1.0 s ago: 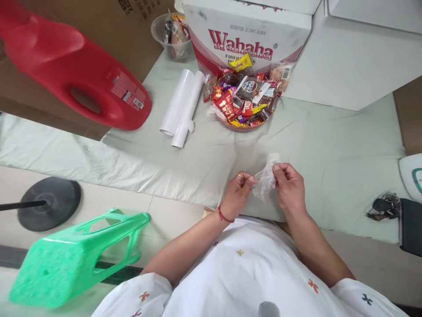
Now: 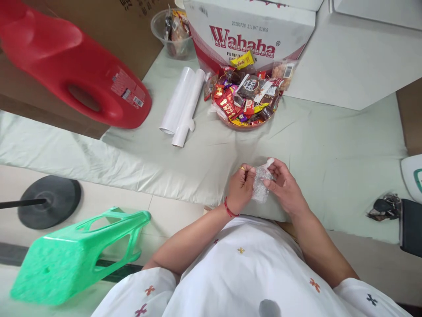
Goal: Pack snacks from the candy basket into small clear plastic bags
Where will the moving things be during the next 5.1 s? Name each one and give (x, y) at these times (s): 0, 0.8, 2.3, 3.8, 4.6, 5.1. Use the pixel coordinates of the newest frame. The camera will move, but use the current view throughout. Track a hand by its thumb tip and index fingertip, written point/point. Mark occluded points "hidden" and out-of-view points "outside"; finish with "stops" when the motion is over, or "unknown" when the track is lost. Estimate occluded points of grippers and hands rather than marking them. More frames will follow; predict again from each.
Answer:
clear plastic bag: (262, 182) (255, 181) (253, 191) (251, 176) (257, 181) (255, 178)
left hand: (256, 167)/(254, 177) (251, 160)/(248, 171) (265, 178)/(258, 181) (233, 153)/(234, 161) (243, 163)/(243, 170) (240, 163)/(240, 169)
right hand: (264, 178)/(266, 164) (264, 167)/(261, 170) (258, 176)/(257, 171) (277, 160)/(270, 159) (263, 172)/(262, 170) (265, 168)/(266, 164)

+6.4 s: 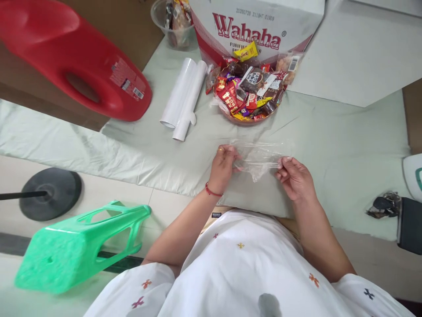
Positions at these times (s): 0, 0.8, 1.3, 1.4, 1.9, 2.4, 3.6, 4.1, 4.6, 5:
clear plastic bag: (260, 160) (260, 163) (258, 165) (254, 168) (248, 167) (250, 173) (262, 184) (282, 183) (273, 180) (268, 188)
left hand: (233, 145)/(232, 152) (236, 149)/(239, 164) (243, 156)/(246, 168) (244, 157)/(247, 167) (236, 158)/(242, 164) (230, 155)/(233, 165) (233, 172)/(237, 173) (270, 203)/(264, 184) (263, 174)/(261, 176) (241, 160)/(237, 165)
right hand: (282, 158)/(281, 162) (276, 166)/(276, 168) (289, 162)/(276, 171) (285, 161)/(266, 173) (265, 169)/(261, 177) (288, 180)/(288, 186) (296, 167)/(296, 170) (285, 158)/(289, 164) (277, 163)/(281, 165) (283, 177)/(281, 173)

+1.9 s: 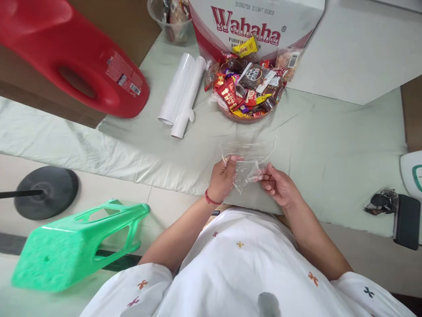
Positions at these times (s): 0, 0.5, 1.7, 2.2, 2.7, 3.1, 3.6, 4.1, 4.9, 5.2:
clear plastic bag: (247, 164) (250, 171) (262, 181) (282, 180) (273, 177) (268, 184) (249, 191) (239, 190) (247, 174) (255, 185)
left hand: (236, 155)/(242, 162) (230, 152)/(233, 162) (232, 170)/(237, 170) (270, 199)/(263, 181) (263, 171)/(261, 173) (241, 156)/(237, 162) (226, 161)/(224, 164) (218, 159)/(219, 163) (226, 174)/(224, 172) (230, 176)/(228, 177)
right hand: (265, 166)/(261, 175) (287, 177)/(288, 183) (296, 164)/(296, 167) (285, 154)/(289, 161) (277, 159)/(281, 162) (283, 173)/(280, 170) (255, 160)/(246, 164) (236, 175)/(237, 174) (245, 150)/(253, 151) (257, 152)/(261, 154)

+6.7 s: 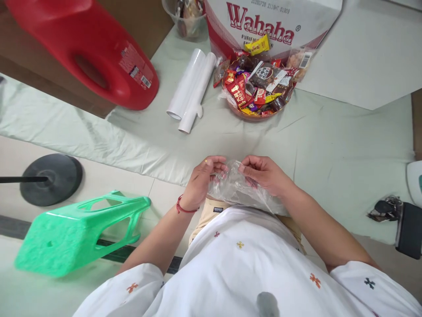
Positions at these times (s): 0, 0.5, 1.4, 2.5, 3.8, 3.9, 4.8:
clear plastic bag: (243, 188) (249, 185) (253, 178) (259, 170) stops
clear plastic bowl: (185, 16) (185, 16) (185, 16) (185, 16) (170, 9) (168, 8) (280, 45)
left hand: (214, 161)/(226, 163) (214, 160)/(210, 165) (217, 149)/(215, 153) (240, 158)/(239, 142) unknown
right hand: (236, 169)/(243, 174) (240, 166)/(245, 169) (268, 145)/(268, 148) (251, 205)/(241, 205) (225, 187)/(223, 184) (226, 186)/(222, 183) (227, 184)/(224, 184)

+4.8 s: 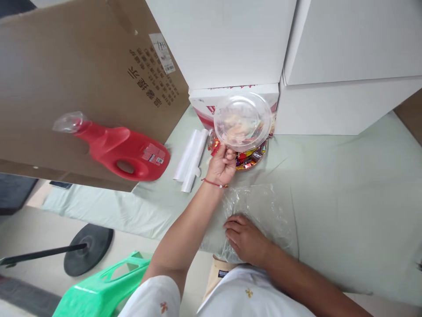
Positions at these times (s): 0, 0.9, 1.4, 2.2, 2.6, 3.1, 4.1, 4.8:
clear plastic bag: (260, 220) (260, 220) (260, 220) (260, 220) (260, 220) (252, 216) (245, 204) (247, 202)
clear plastic bowl: (243, 122) (174, 114) (183, 118) stops
mint green snack packet: hidden (244, 129) (244, 129) (244, 129) (242, 126) (247, 209) (244, 211) (244, 211)
left hand: (226, 140)/(227, 144) (197, 114)/(187, 105) (222, 198)/(228, 197) (247, 217)/(241, 194) (248, 218)/(241, 193) (243, 219)/(235, 191) (225, 233)/(231, 233) (224, 221)/(228, 211)
right hand: (227, 239)/(224, 239) (228, 239)/(223, 240) (228, 241)/(221, 238) (257, 151)/(253, 147) (247, 125)/(248, 126) (253, 227)/(246, 216) (273, 216)/(269, 217) (262, 182)/(258, 175)

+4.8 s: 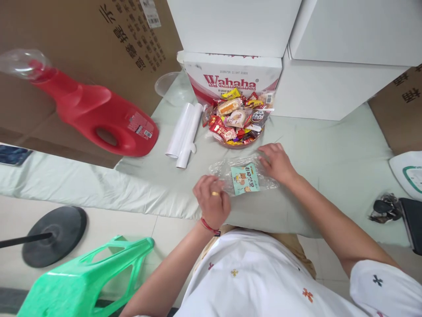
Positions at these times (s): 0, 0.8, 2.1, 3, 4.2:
clear plastic bag: (243, 177) (234, 178) (245, 182) (240, 184) (243, 179)
left hand: (224, 191)/(228, 183) (251, 187)/(258, 180) (224, 185)/(232, 183) (251, 193)/(254, 183) (241, 166)/(239, 171)
right hand: (259, 157)/(255, 151) (256, 172)/(250, 172) (263, 172)/(255, 175) (258, 165)/(259, 168) (240, 211)/(241, 206)

